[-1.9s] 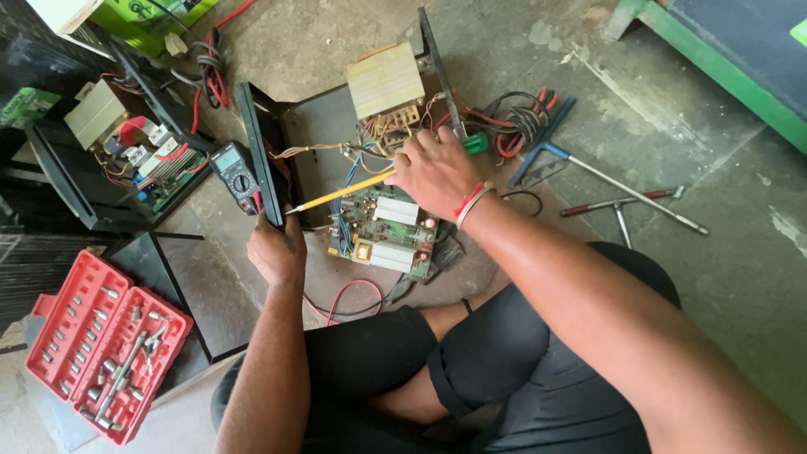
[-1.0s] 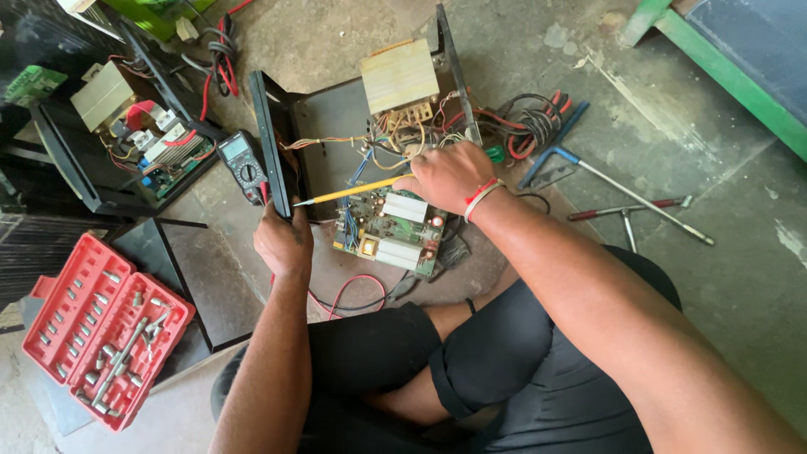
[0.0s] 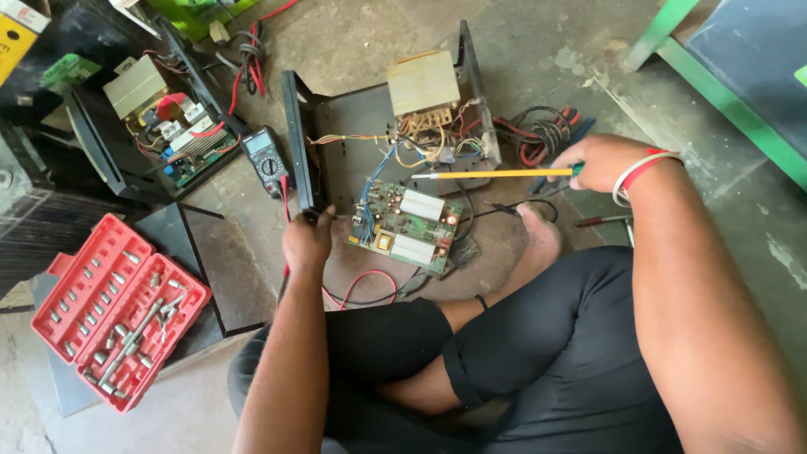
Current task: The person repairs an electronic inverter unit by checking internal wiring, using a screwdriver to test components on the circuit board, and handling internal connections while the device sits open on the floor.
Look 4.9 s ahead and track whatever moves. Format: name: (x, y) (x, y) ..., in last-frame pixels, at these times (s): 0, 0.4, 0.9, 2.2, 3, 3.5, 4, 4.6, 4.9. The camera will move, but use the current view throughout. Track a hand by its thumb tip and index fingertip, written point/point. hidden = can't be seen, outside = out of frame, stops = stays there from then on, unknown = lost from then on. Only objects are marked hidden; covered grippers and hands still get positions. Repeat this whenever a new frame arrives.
long yellow screwdriver with green handle: (517, 173) (507, 181) (520, 179) (443, 189) (442, 191) (442, 191) (439, 190) (442, 198) (448, 198)
green circuit board with two silver heat sinks: (406, 228) (399, 227) (384, 226) (393, 223) (384, 221) (376, 220) (368, 220) (360, 220) (358, 214)
left hand: (335, 209)/(319, 223) (354, 207)/(355, 219) (353, 207)/(363, 216) (346, 213)/(361, 215) (338, 212)/(354, 210) (338, 205)/(343, 195) (342, 198)/(337, 193) (339, 197)/(335, 208) (340, 193)/(337, 209)
right hand: (571, 189)/(551, 173) (568, 195)/(548, 182) (581, 192)/(563, 179) (513, 188)/(505, 182) (511, 187)/(503, 183) (510, 185)/(504, 181) (508, 182)/(502, 179) (514, 184)/(512, 185) (518, 182)/(514, 183)

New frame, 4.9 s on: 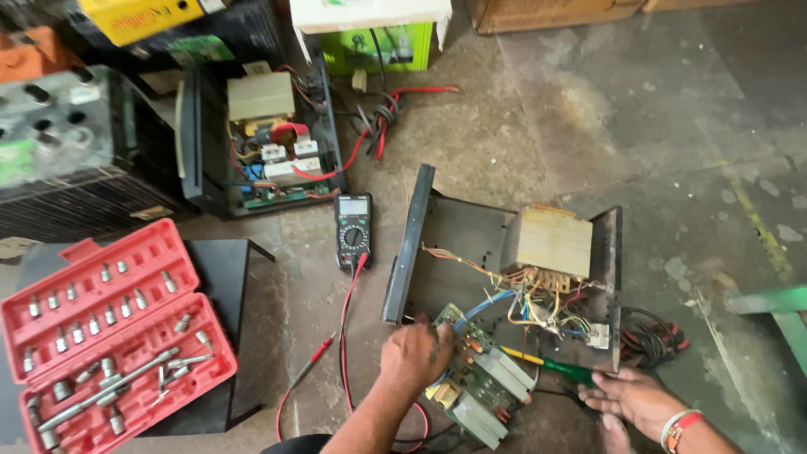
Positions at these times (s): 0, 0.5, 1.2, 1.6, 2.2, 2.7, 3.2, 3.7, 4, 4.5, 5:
right hand: (599, 379)/(591, 375) (604, 379)/(594, 381) (605, 386)/(596, 381) (603, 389)/(595, 384) (601, 387)/(592, 382) (604, 390)/(593, 381) (604, 388)/(594, 382) (604, 389)/(593, 383) (599, 386)/(591, 382) (594, 387)/(590, 390) (587, 391)/(588, 397)

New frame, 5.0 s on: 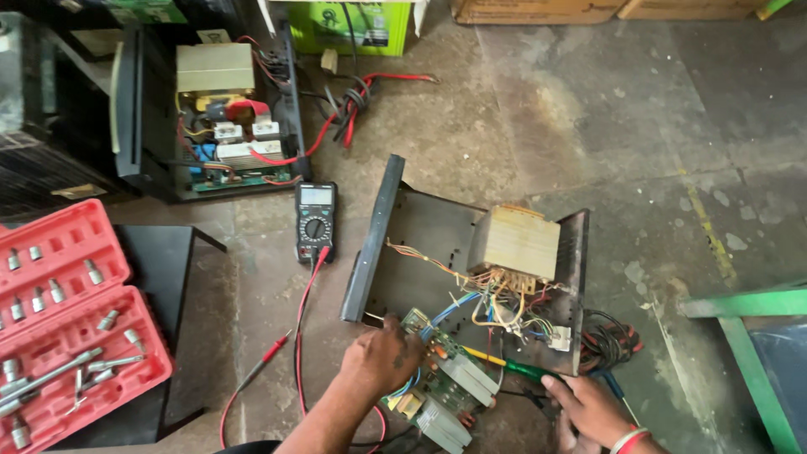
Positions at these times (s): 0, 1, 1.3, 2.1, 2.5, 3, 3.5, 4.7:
long yellow screwdriver with green handle: (479, 354) (481, 363) (481, 362) (488, 358) (486, 366) (490, 364) (490, 366) (490, 373)
green circuit board with two silver heat sinks: (440, 381) (451, 384) (448, 383) (452, 383) (456, 381) (456, 384) (457, 383) (455, 391)
right hand: (549, 384)/(550, 388) (561, 390)/(561, 374) (555, 388)/(548, 388) (554, 389)/(550, 368) (561, 389)/(563, 401) (563, 384)/(555, 367) (565, 397)/(561, 399) (567, 396)/(576, 418)

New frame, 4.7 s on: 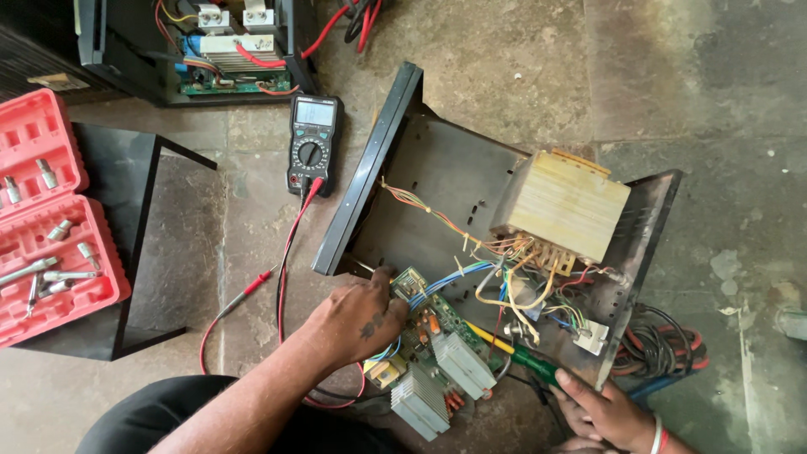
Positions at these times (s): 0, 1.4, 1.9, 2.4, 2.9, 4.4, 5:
long yellow screwdriver with green handle: (485, 334) outside (658, 289) (569, 202) (552, 203) (533, 192) (531, 182)
green circuit board with two silver heat sinks: (429, 352) (397, 357) stops
left hand: (398, 302)/(381, 276) (343, 272)/(336, 252) (321, 280)/(309, 269) (358, 181)/(321, 130) (387, 122)/(373, 102) stops
right hand: (563, 378)/(566, 401) outside outside (681, 272)/(675, 252) (653, 263)/(649, 247) (633, 241)/(626, 226) (637, 232)/(635, 212)

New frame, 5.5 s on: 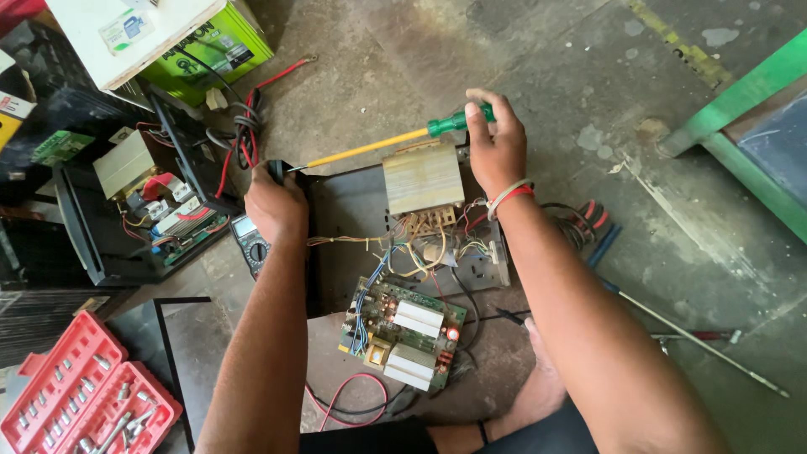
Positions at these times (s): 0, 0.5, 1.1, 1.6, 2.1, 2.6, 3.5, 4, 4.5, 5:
long yellow screwdriver with green handle: (396, 140) (398, 131) (410, 131) (412, 127) (413, 125) (418, 124) (410, 125) (413, 127) stops
left hand: (289, 176)/(276, 169) (291, 176)/(280, 177) (296, 175)/(277, 189) (289, 183)/(274, 192) (291, 180)/(275, 192) (291, 184)/(276, 195) (292, 186)/(274, 188) stops
right hand: (469, 108)/(473, 90) (463, 103)/(466, 87) (471, 95)/(473, 88) (465, 100)/(468, 85) (468, 88)/(465, 81) (465, 85)/(460, 63) (459, 92)/(465, 85) (464, 91)/(463, 90) (460, 108)/(472, 103) (455, 123)/(466, 110)

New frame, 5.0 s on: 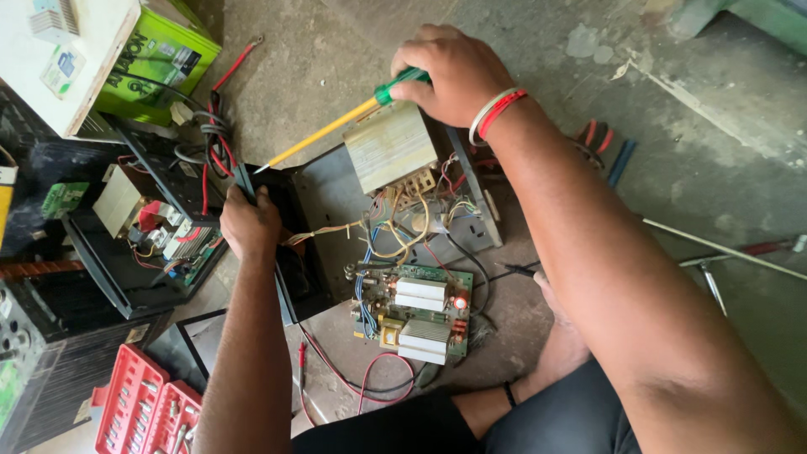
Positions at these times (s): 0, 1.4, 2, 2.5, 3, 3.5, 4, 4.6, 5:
long yellow screwdriver with green handle: (348, 116) (350, 118) (286, 387) (173, 408) (256, 381) stops
green circuit board with two silver heat sinks: (414, 313) (414, 313) (414, 313) (414, 313) (416, 304) (417, 299) (407, 299) (402, 272) (406, 288)
left hand: (263, 188)/(247, 195) (269, 183)/(259, 194) (271, 418)/(280, 363) (212, 366)/(215, 344) (268, 351)/(262, 346) (281, 324)/(276, 304) (283, 323)/(277, 313) (267, 317)/(256, 301) (294, 254)/(300, 243)
right hand: (395, 93)/(405, 74) (395, 57)/(417, 64) (393, 450)/(393, 406) (430, 439)/(428, 408) (415, 402)/(400, 353) (407, 399)/(366, 333) (379, 402)/(359, 339) (354, 373)/(346, 319) (365, 378)/(350, 326)

